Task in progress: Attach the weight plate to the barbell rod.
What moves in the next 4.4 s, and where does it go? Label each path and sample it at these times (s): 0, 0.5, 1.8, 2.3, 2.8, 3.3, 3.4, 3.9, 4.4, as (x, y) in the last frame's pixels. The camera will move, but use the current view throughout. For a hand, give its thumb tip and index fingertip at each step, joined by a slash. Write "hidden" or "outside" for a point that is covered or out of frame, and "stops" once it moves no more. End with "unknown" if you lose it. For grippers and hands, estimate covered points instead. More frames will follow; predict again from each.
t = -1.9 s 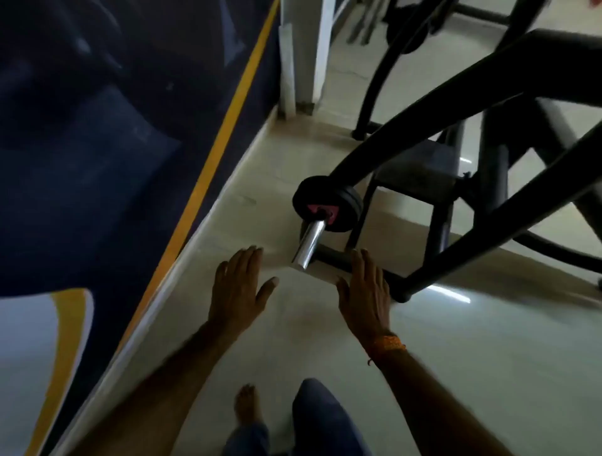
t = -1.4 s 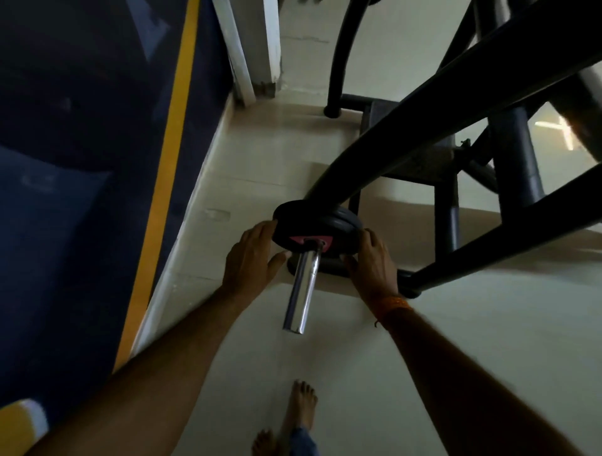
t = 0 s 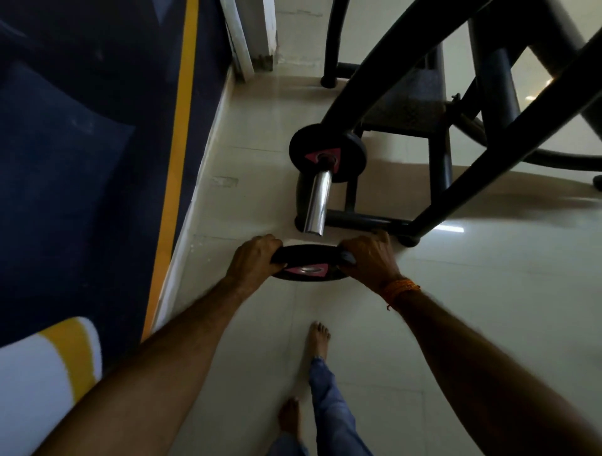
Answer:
black weight plate with pink triangle: (311, 263) (405, 347) outside outside outside outside outside outside outside
left hand: (284, 265)/(276, 255) (394, 386)/(352, 341) unknown
right hand: (339, 262)/(341, 256) (484, 383)/(506, 359) unknown

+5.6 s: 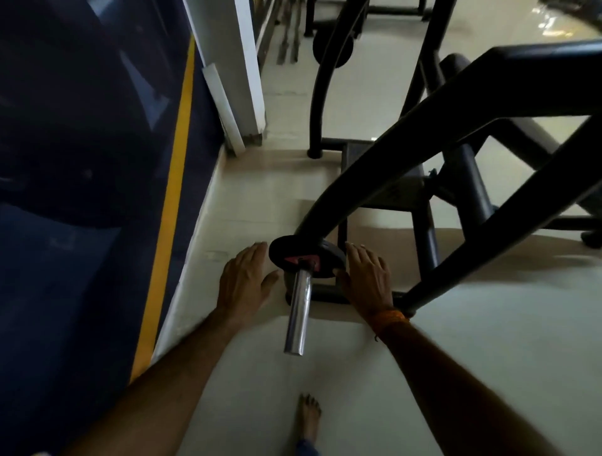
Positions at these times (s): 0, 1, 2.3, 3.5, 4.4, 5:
black weight plate with pink triangle: (307, 258) (299, 316) outside outside outside outside
left hand: (276, 277)/(260, 250) (265, 317)/(266, 303) unknown
right hand: (338, 275)/(348, 248) (327, 327)/(328, 318) unknown

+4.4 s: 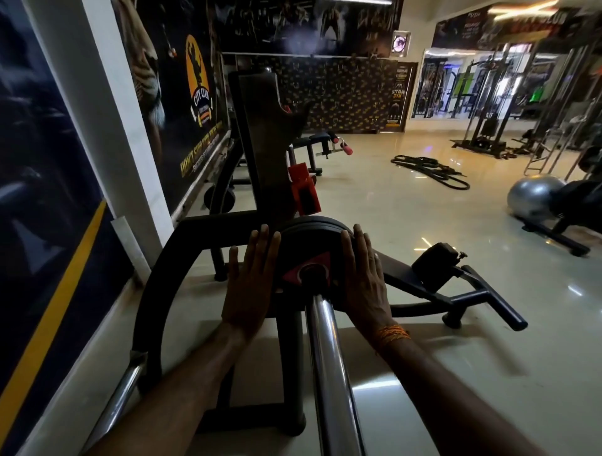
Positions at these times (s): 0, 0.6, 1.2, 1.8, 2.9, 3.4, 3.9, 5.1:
left hand: (265, 273)/(269, 236) (285, 326)/(263, 274) outside outside outside outside outside/(586, 208) (446, 152)/(436, 152)
right hand: (331, 279)/(351, 234) (359, 315)/(374, 266) outside outside outside outside outside (452, 151)/(447, 151)

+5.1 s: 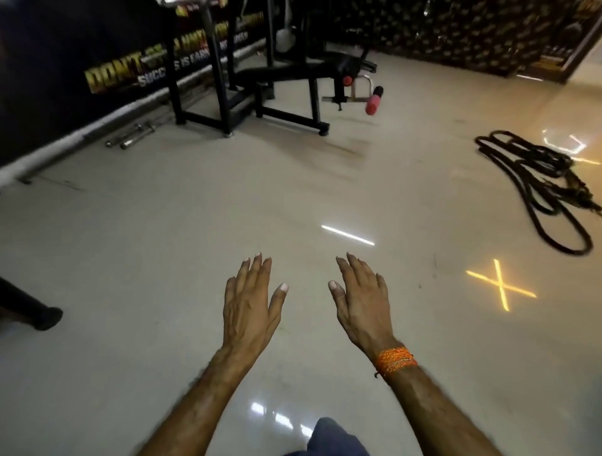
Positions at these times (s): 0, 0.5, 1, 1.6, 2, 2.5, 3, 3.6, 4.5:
left hand: (282, 285)/(266, 260) (216, 151)/(197, 143) (169, 96)/(156, 96) (103, 61)/(87, 62) (54, 55)/(37, 57) outside outside outside outside
right hand: (335, 282)/(341, 262) (245, 143)/(246, 138) (189, 88)/(189, 84) (119, 54)/(116, 53) (68, 46)/(63, 46) outside outside outside outside

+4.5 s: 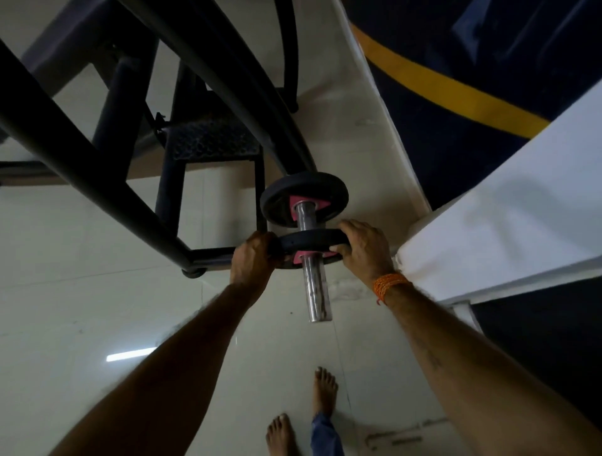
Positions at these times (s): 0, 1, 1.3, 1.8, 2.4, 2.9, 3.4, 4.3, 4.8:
black weight plate with pink triangle: (307, 248) outside outside hidden outside outside outside outside outside
left hand: (284, 251)/(277, 247) outside unknown
right hand: (335, 250)/(339, 236) outside unknown

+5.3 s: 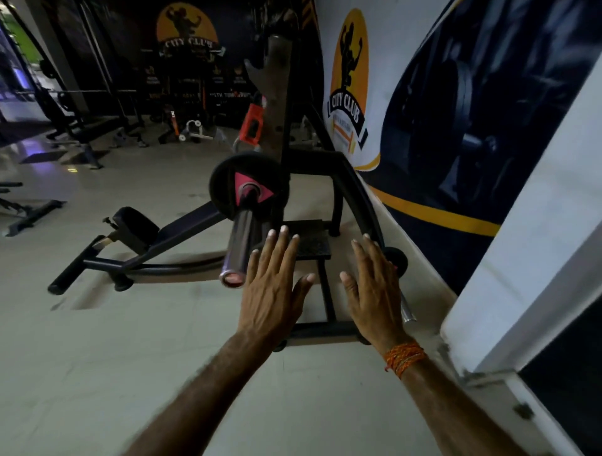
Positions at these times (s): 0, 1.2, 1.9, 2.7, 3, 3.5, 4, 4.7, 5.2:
black weight plate with pink triangle: (392, 262) (382, 263) (382, 281) (420, 352) (400, 328) (275, 306) (237, 275) (248, 220) (248, 199)
left hand: (311, 273)/(293, 235) (374, 258)/(362, 249) (370, 271)/(368, 270) (405, 334)/(397, 336) (385, 318)/(371, 321) (223, 306)/(218, 300) (172, 263)/(175, 262) (218, 231)/(200, 180) (226, 208)/(208, 165)
right hand: (344, 271)/(357, 242) (399, 257)/(404, 246) (404, 271)/(407, 269) (454, 332)/(457, 332) (451, 300)/(442, 299) (328, 277)/(326, 262) (266, 249)/(280, 241) (267, 222)/(277, 180) (266, 197)/(271, 158)

